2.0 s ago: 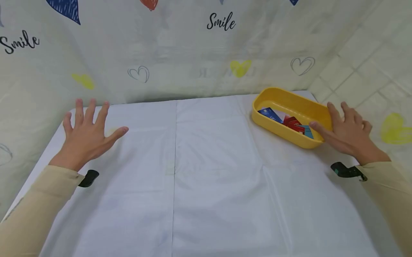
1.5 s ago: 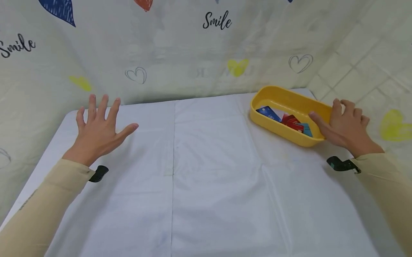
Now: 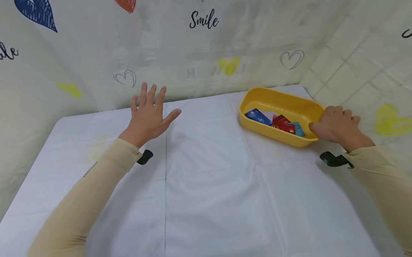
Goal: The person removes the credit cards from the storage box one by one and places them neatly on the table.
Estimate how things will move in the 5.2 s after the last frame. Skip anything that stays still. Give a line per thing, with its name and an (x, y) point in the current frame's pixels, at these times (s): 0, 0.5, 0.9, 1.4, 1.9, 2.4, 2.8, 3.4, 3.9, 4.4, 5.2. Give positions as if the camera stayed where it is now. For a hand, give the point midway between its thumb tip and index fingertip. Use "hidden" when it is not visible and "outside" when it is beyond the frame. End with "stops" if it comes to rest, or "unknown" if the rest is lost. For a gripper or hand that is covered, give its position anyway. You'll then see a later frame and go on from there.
yellow plastic storage box: (281, 117) (279, 121) (277, 124) (276, 126) (274, 128) (273, 129) (273, 131) (272, 134) (271, 137) (270, 141) (268, 146)
dark blue VIP card: (258, 117) (256, 122) (253, 126) (251, 128) (250, 132) (250, 134) (250, 136) (249, 141) (247, 145) (246, 149) (245, 155)
right hand: (331, 124) (328, 126) (325, 129) (323, 129) (320, 130) (318, 131) (317, 130) (314, 131) (313, 133) (312, 136) (310, 140)

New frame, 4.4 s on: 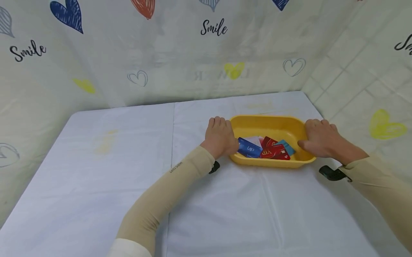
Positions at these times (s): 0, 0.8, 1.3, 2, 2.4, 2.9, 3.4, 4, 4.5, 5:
yellow plastic storage box: (271, 142) (269, 147) (269, 150) (267, 153) (264, 154) (256, 154) (246, 155) (235, 155) (229, 155) (229, 155)
dark blue VIP card: (248, 148) (247, 155) (245, 158) (243, 162) (241, 163) (234, 164) (224, 165) (214, 166) (209, 166) (208, 166)
left hand: (236, 134) (233, 142) (231, 145) (229, 150) (226, 151) (219, 152) (209, 151) (197, 153) (192, 152) (192, 153)
right hand: (311, 138) (309, 142) (308, 144) (307, 147) (304, 147) (296, 147) (286, 147) (274, 147) (269, 146) (270, 146)

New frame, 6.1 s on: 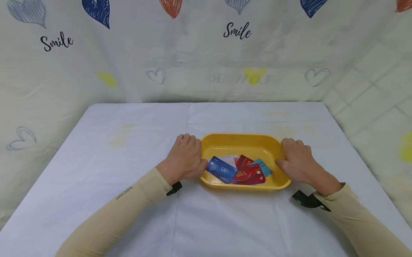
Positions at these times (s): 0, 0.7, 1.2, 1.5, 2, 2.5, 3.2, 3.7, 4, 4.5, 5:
left hand: (204, 155) (206, 146) (218, 148) (225, 152) (234, 156) (236, 159) (238, 165) (237, 169) stops

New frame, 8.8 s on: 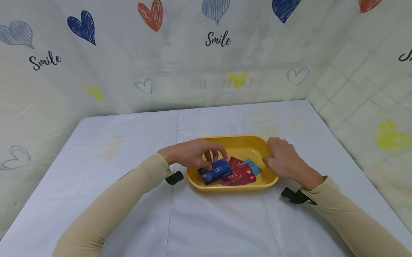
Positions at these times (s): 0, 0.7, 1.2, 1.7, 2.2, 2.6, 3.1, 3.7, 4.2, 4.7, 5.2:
dark blue VIP card: (215, 171) (213, 168) (210, 165) (205, 160) (199, 157) (193, 155) (186, 154) (177, 150) (171, 151) (168, 154) (167, 155)
left hand: (225, 165) (222, 161) (218, 158) (210, 153) (203, 149) (196, 148) (187, 146) (177, 142) (170, 144) (168, 148) (167, 148)

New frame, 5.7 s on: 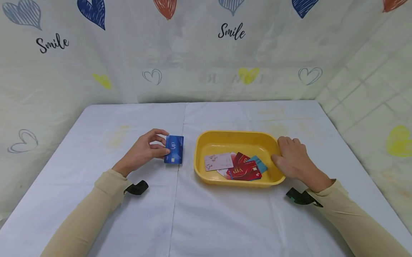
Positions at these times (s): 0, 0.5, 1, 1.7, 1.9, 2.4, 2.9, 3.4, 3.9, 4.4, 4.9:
left hand: (174, 143) (174, 145) (173, 147) (173, 148) (174, 148) (174, 148) (173, 149) (171, 143) (170, 139) (174, 135) (187, 134)

